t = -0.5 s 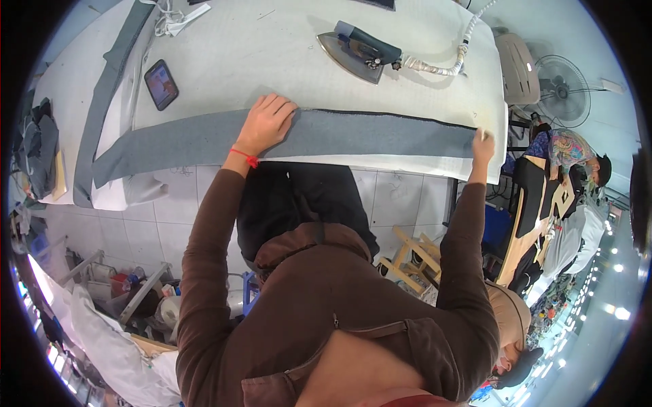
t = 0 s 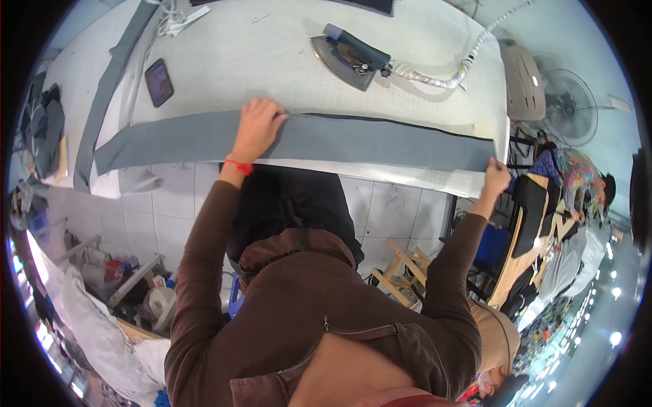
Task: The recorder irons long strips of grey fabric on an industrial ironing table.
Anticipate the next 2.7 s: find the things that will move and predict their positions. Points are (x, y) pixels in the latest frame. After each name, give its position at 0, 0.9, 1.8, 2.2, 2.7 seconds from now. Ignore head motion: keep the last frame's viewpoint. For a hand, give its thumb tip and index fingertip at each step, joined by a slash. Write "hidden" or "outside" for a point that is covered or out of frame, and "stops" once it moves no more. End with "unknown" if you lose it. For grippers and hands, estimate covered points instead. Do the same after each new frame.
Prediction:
steam iron: (349, 57) (349, 57) (349, 57) (344, 56) (359, 76)
left hand: (284, 116)/(280, 113) (309, 114)/(307, 106) (319, 139)/(322, 118) stops
right hand: (490, 156)/(496, 161) (328, 116)/(325, 111) (330, 142)/(327, 125) (348, 43)/(360, 36) (350, 58)/(376, 68)

